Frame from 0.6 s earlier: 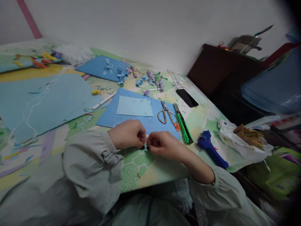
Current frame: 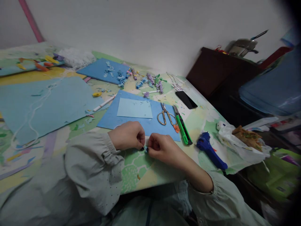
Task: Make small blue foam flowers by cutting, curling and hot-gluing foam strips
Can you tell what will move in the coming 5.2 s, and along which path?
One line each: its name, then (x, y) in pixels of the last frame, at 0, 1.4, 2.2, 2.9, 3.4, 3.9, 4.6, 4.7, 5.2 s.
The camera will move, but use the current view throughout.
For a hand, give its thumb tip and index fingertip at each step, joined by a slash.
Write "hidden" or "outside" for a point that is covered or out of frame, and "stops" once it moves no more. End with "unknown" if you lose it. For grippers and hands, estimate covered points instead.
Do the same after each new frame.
small light blue foam flower: (146, 149) (158, 133) (152, 124) (144, 113) (147, 116) (150, 116) (145, 113) stops
left hand: (141, 146)/(142, 147) (158, 132)/(158, 131) (153, 122)/(152, 124) (147, 109)/(143, 111) (148, 110)/(144, 113) (151, 115)/(145, 114) (146, 109)/(142, 110) stops
right hand: (152, 150)/(151, 149) (162, 134)/(161, 139) (168, 127)/(164, 129) (147, 111)/(147, 112) (150, 111)/(149, 113) (151, 110)/(150, 114) (151, 110)/(150, 108) (153, 110)/(151, 107) (156, 113)/(151, 114)

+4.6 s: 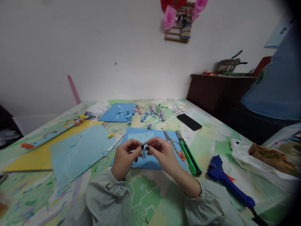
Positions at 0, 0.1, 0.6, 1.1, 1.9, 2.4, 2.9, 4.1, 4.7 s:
right hand: (148, 147)/(148, 144) (150, 146)/(149, 143) (154, 147)/(150, 149) (152, 146)/(147, 148) (155, 144)/(154, 151) (151, 148)/(149, 148) (151, 149)/(149, 150) (150, 149)/(150, 145) (150, 149)/(149, 150)

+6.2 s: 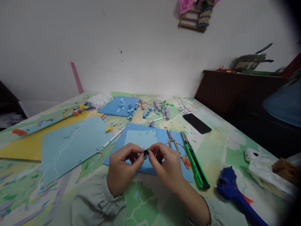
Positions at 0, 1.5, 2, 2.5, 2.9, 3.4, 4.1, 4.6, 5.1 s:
right hand: (150, 152)/(149, 155) (149, 149)/(149, 152) (149, 150)/(148, 153) (149, 151)/(147, 153) (148, 149)/(147, 152) (150, 149)/(147, 147) (149, 155)/(146, 156) (148, 157)/(148, 159) (148, 157)/(148, 160)

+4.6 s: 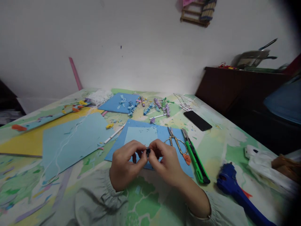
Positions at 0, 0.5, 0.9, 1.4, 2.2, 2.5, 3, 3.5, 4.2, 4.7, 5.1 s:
small light blue foam flower: (147, 151) (147, 151) (147, 152) (147, 152) (148, 149) (148, 149) (147, 151) (146, 151) (147, 151) (145, 146) (146, 138)
left hand: (145, 151)/(148, 153) (145, 151)/(148, 153) (145, 151)/(148, 153) (145, 151)/(148, 152) (146, 149)/(148, 149) (146, 148)/(148, 150) (146, 148)/(148, 151) (146, 148)/(148, 150) (147, 147)/(147, 149) (148, 143)/(145, 143) (144, 140)/(146, 134)
right hand: (150, 152)/(150, 155) (150, 152)/(150, 155) (151, 153)/(150, 156) (151, 153)/(150, 156) (152, 150)/(152, 143) (151, 151)/(151, 151) (151, 152)/(151, 152) (152, 152)/(150, 154) (151, 151)/(150, 153) (147, 152)/(146, 140) (149, 152)/(148, 137)

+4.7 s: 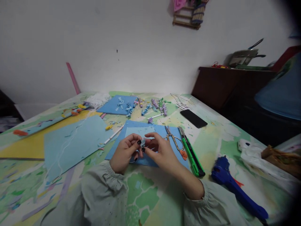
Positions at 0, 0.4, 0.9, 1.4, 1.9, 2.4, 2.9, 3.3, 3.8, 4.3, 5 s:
small light blue foam flower: (143, 144) (144, 136) (139, 144) (142, 141) (140, 141) (125, 139) hidden hidden hidden hidden hidden
small light blue foam sheet: (140, 132) (140, 132) (140, 132) (140, 132) (140, 132) (140, 132) (140, 132) (141, 137) (137, 123) (134, 130) (140, 134)
left hand: (145, 140)/(142, 141) (142, 138)/(143, 132) (133, 132)/(134, 126) (131, 112)/(130, 109) (137, 106)/(138, 101) (114, 105)/(118, 94) unknown
right hand: (145, 150)/(144, 138) (147, 149)/(146, 135) (148, 153)/(142, 141) (148, 151)/(143, 141) (150, 149)/(146, 142) (165, 135)/(163, 125) (160, 141)/(157, 133) (159, 142)/(156, 134) (160, 141)/(155, 134) (153, 146)/(150, 136) (150, 143)/(148, 138)

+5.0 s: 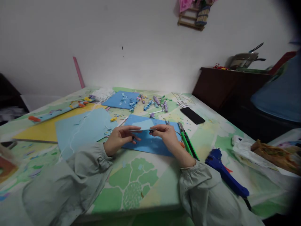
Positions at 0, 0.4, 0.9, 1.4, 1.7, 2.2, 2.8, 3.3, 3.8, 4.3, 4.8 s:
small light blue foam sheet: (143, 125) (143, 120) (142, 116) (142, 115) (143, 116) (140, 115) (142, 121) (142, 116) stops
left hand: (137, 138)/(141, 129) (136, 134)/(137, 126) (134, 129)/(133, 129) (135, 129)/(131, 130) (135, 130)/(131, 131) (135, 137)/(137, 124) (134, 134)/(133, 127) (135, 130)/(132, 129) (135, 132)/(133, 129) (135, 129)/(132, 130) (136, 131)/(131, 132)
right hand: (153, 133)/(151, 129) (152, 133)/(152, 130) (153, 131)/(154, 130) (152, 130)/(155, 130) (153, 129)/(156, 130) (156, 129)/(155, 131) (159, 127)/(157, 128) (155, 128)/(156, 128) stops

